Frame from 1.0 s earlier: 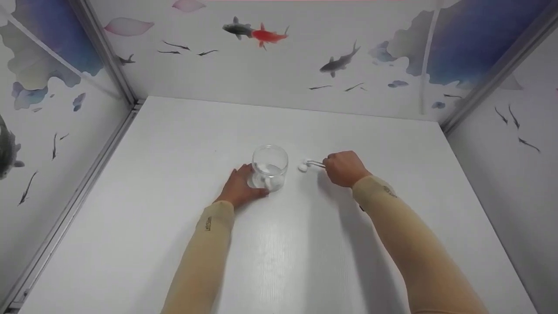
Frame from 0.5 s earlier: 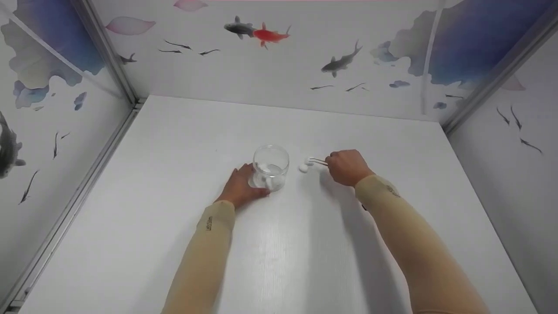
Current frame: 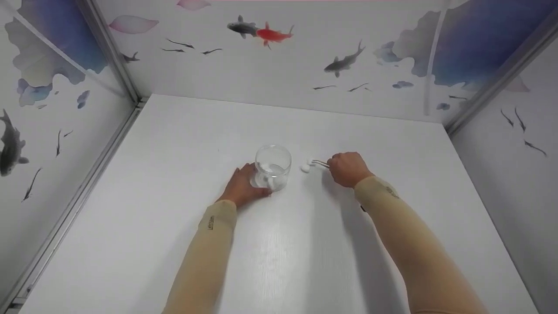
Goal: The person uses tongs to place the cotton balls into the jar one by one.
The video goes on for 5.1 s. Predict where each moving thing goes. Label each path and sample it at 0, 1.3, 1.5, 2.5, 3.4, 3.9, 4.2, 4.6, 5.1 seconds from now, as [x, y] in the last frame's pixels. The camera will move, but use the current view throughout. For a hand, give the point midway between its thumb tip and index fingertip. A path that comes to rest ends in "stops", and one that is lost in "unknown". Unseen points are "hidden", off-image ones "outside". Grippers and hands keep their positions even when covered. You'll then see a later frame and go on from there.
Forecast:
metal tweezers: [322, 163] [310, 149] [300, 153] [302, 156] [322, 165] [320, 166] stops
white cotton ball: [310, 162] [297, 146] [286, 151] hidden hidden hidden hidden hidden hidden
right hand: [335, 168] [327, 153] [318, 156] [322, 161] [337, 169] [335, 171] stops

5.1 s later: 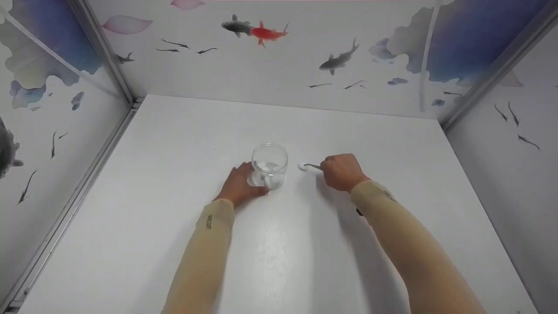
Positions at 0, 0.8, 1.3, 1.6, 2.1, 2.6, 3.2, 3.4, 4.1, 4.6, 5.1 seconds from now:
metal tweezers: [315, 166] [314, 151] [296, 154] [290, 162] [289, 162] [301, 156] [327, 171] [325, 176] [314, 180] [310, 180] [309, 181]
white cotton ball: [303, 167] [302, 151] [282, 154] [276, 163] hidden hidden hidden hidden hidden hidden hidden
right hand: [329, 171] [331, 157] [314, 160] [307, 165] [308, 167] [318, 162] [339, 177] [338, 181] [329, 187] stops

